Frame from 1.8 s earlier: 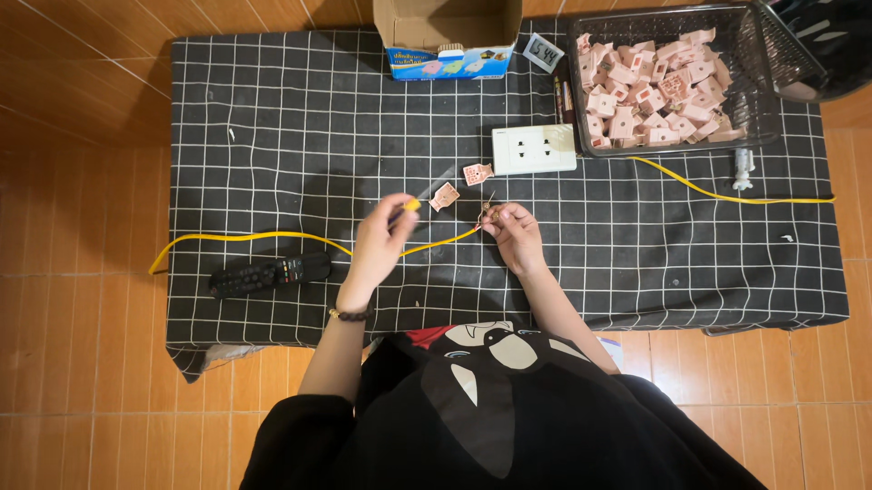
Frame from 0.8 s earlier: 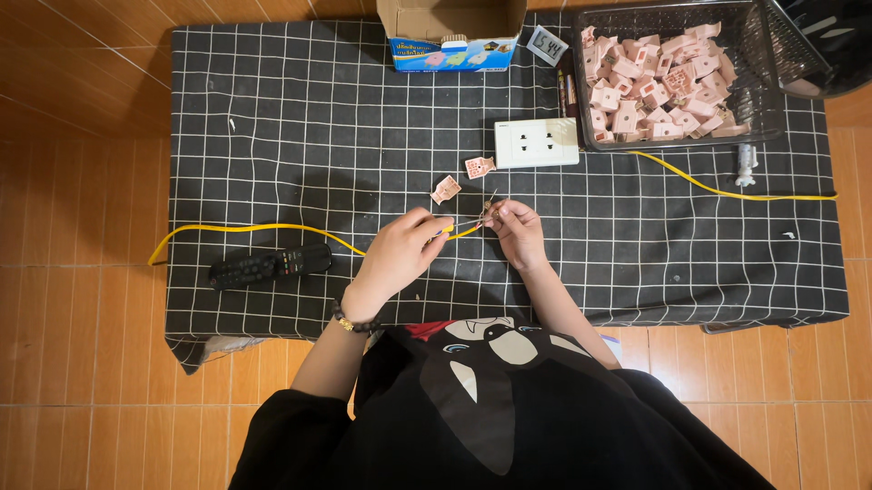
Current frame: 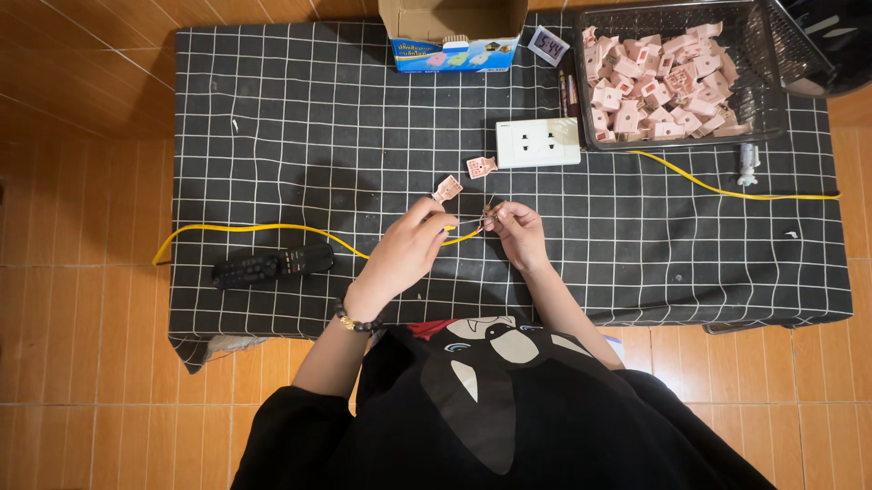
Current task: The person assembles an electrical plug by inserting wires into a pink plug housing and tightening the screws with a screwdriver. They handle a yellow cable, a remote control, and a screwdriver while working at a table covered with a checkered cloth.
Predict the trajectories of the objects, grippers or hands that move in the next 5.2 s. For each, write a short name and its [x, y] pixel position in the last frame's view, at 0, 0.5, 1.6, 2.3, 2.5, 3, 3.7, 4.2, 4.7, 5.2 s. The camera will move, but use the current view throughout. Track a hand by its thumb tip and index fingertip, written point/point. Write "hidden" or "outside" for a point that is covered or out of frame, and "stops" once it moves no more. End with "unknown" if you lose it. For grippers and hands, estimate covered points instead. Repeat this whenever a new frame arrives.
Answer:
left hand: [443, 234]/[454, 223] [455, 217]/[445, 223] [452, 229]/[467, 215] [466, 235]/[456, 222] [462, 237]/[460, 221] [460, 235]/[460, 227] [460, 243]/[462, 227] [448, 246]/[451, 240] [446, 238]/[447, 235] [443, 240]/[453, 223]

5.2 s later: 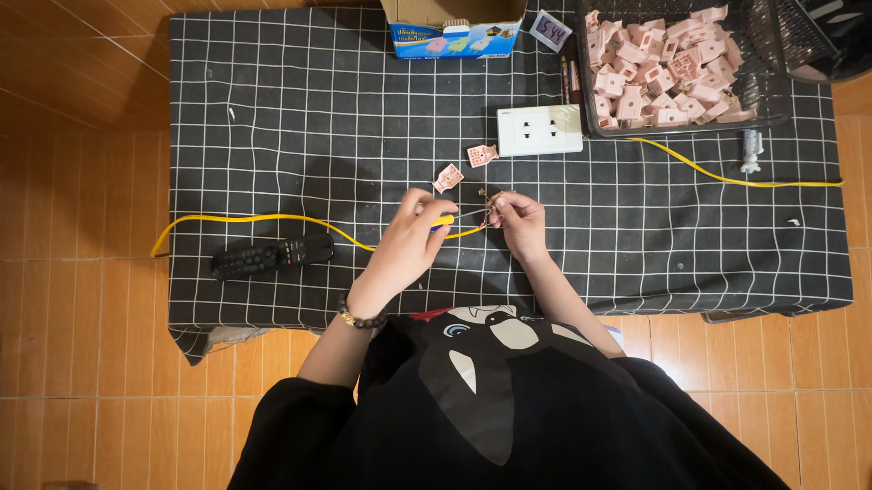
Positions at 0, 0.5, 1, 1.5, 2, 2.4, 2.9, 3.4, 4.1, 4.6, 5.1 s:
yellow-handled screwdriver: [446, 220] [449, 217] [450, 213] [451, 211] [450, 211] [376, 160] [386, 173] stops
left hand: [445, 228]/[455, 211] [450, 222]/[460, 210] [449, 204]/[438, 212] [443, 219]/[461, 199] [446, 205]/[442, 212] [373, 163]/[369, 156] [486, 217]/[489, 212] [479, 211]/[482, 211] [485, 215]/[485, 208] [466, 233]/[480, 212] [417, 234]/[428, 221]

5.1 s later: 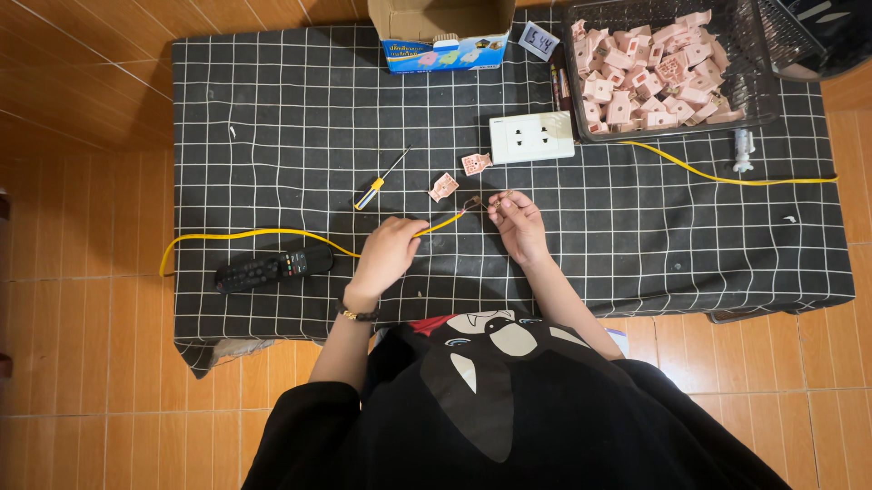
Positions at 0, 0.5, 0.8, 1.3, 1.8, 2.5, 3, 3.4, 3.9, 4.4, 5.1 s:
yellow cable: [313, 235] [306, 223] [307, 220] stops
left hand: [415, 241]/[426, 229] [368, 174]/[373, 171] [388, 183]/[391, 173] [482, 213]/[490, 202] [479, 212]/[482, 208] [477, 211]/[480, 206] [476, 213]/[480, 212] [437, 212]/[441, 205] [337, 254]/[299, 243] stops
right hand: [500, 192]/[496, 186] [498, 194]/[492, 185] [499, 193]/[491, 184] [492, 197]/[487, 188] [484, 202]/[484, 195] [481, 204]/[482, 200] [480, 203]/[480, 201] [483, 202]/[482, 199] stops

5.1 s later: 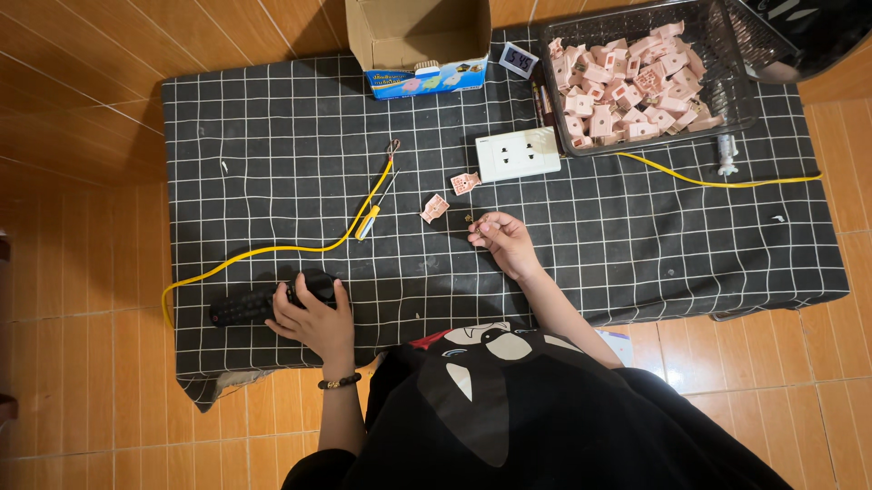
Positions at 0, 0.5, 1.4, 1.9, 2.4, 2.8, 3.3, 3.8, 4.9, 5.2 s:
small metal plug pin: [478, 229] [478, 228] [478, 227] [477, 227] [484, 222] [430, 290] [427, 303] [419, 302] [423, 301] [416, 314]
left hand: [335, 278]/[299, 275] [334, 278]/[297, 273] [330, 283]/[291, 278] [329, 284]/[278, 279] [412, 279]/[416, 272] [489, 292]/[495, 279] [447, 319]/[451, 304] [403, 355]/[403, 341] [424, 312]/[418, 301] [412, 317]/[406, 303]
right hand: [479, 218]/[474, 216] [479, 218]/[475, 215] [480, 219]/[475, 216] [480, 219]/[475, 217] [486, 212]/[480, 207] [429, 301]/[421, 295] [430, 310]/[421, 303] [423, 307]/[416, 302] [426, 308]/[419, 302] [527, 311]/[547, 314]

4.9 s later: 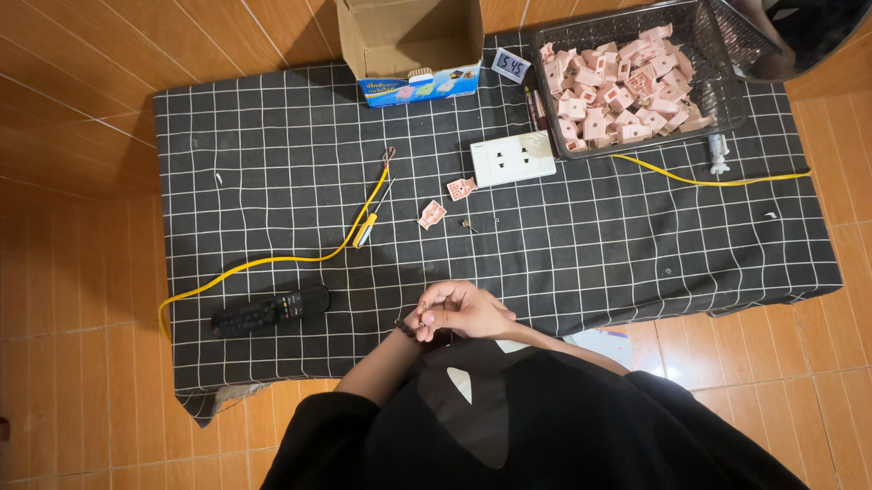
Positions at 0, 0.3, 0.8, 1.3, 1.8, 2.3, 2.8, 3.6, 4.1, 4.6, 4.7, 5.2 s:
yellow-handled screwdriver: [371, 219] [371, 219] [371, 219] [371, 219] [371, 219] [370, 223] [404, 245] [416, 249] stops
small metal plug pin: [421, 313] [414, 327] [470, 227] [468, 234] [471, 236] [469, 230] [468, 229] [468, 233] stops
left hand: [422, 324]/[417, 313] [411, 330]/[404, 316] [429, 248]/[433, 265] [464, 237]/[465, 230] [467, 240]/[470, 237] [374, 235]/[368, 213] [408, 251]/[405, 238] [418, 255]/[417, 242] [415, 255]/[419, 242] [415, 255]/[421, 247] [416, 255]/[423, 247] [422, 254]/[424, 244]
right hand: [424, 320]/[417, 314] [525, 321]/[545, 325] [472, 214]/[464, 204] [467, 221]/[462, 214] [466, 225]/[465, 218] [470, 223]/[465, 214] [471, 223]/[466, 212] [470, 224]/[467, 216] stops

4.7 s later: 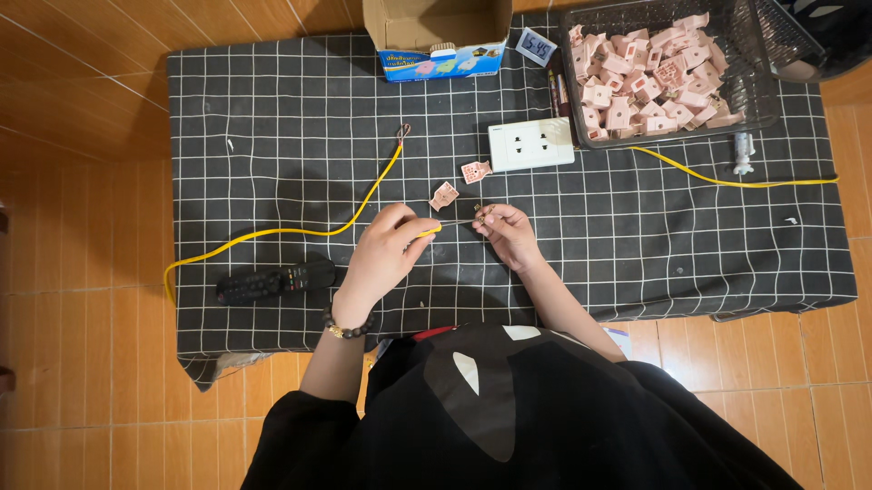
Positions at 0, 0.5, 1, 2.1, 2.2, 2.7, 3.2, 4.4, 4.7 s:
yellow-handled screwdriver: [435, 229] [435, 227] [394, 189] [405, 199] stops
small metal plug pin: [480, 219] [478, 220] [483, 216] [472, 246] [467, 249] [442, 221] [458, 226] [492, 239] [507, 221]
pink plug housing half: [476, 171] [476, 171] [476, 171] [476, 171] [476, 171] [471, 166] [480, 234] [489, 240] [505, 224]
left hand: [429, 234]/[436, 226] [436, 233]/[438, 224] [392, 198]/[396, 181] [467, 239]/[476, 239] [464, 239]/[472, 240] [433, 217]/[437, 216] [446, 223]/[454, 221] [460, 227]/[470, 209] [417, 224]/[405, 197]
right hand: [482, 210]/[478, 201] [480, 211]/[477, 204] [483, 207]/[480, 200] [474, 241]/[463, 232] [473, 245]/[463, 236] [478, 176]/[462, 165] [470, 234]/[462, 227] [486, 240]/[473, 226] [504, 225]/[491, 213]

